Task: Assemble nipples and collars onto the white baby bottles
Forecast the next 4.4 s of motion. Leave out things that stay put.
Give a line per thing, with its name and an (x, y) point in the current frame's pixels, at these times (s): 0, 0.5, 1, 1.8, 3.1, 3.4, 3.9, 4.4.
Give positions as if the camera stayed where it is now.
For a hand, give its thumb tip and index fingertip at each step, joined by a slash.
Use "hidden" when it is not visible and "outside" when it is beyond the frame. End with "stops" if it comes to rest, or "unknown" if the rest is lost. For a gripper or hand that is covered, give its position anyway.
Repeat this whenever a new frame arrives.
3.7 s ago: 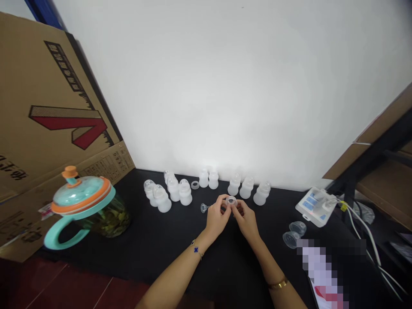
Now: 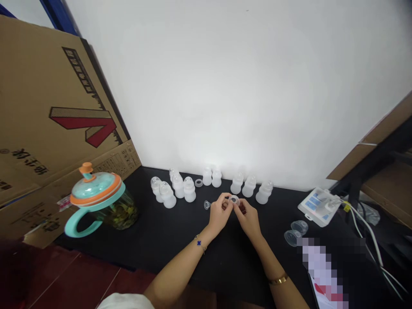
right hand: (234, 203)/(234, 206) (233, 203)/(233, 208) (234, 204)/(234, 208) (234, 203)/(233, 206) (236, 204)/(235, 197) stops

